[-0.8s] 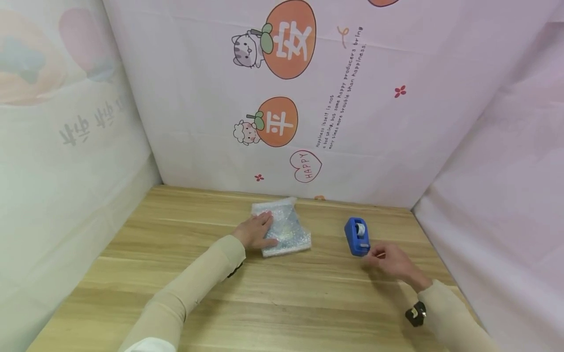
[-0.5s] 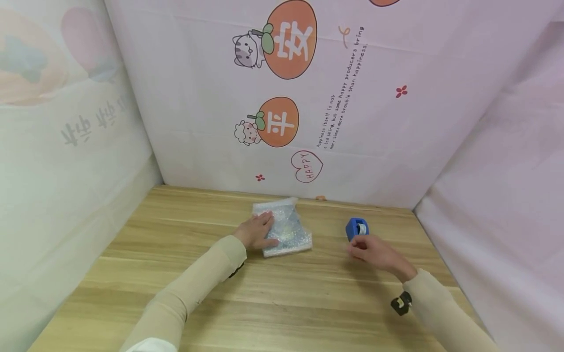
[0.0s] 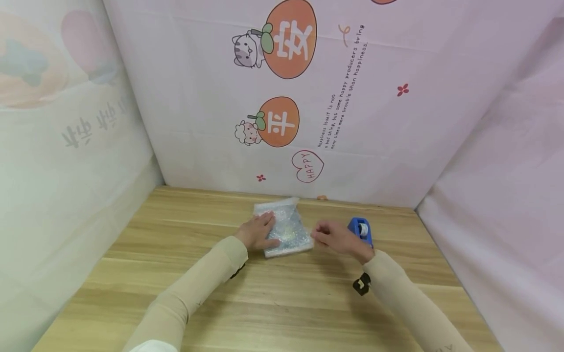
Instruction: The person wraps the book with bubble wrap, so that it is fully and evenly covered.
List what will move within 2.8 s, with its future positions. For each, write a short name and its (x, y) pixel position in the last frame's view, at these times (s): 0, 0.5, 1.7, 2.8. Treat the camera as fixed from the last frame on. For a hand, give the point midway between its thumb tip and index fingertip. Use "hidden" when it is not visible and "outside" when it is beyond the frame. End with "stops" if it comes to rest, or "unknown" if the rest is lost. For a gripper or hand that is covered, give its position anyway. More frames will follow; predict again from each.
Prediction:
piece of clear tape: (309, 236) (289, 230) (279, 227) (279, 228)
right hand: (320, 237) (298, 229) (287, 230) (290, 228)

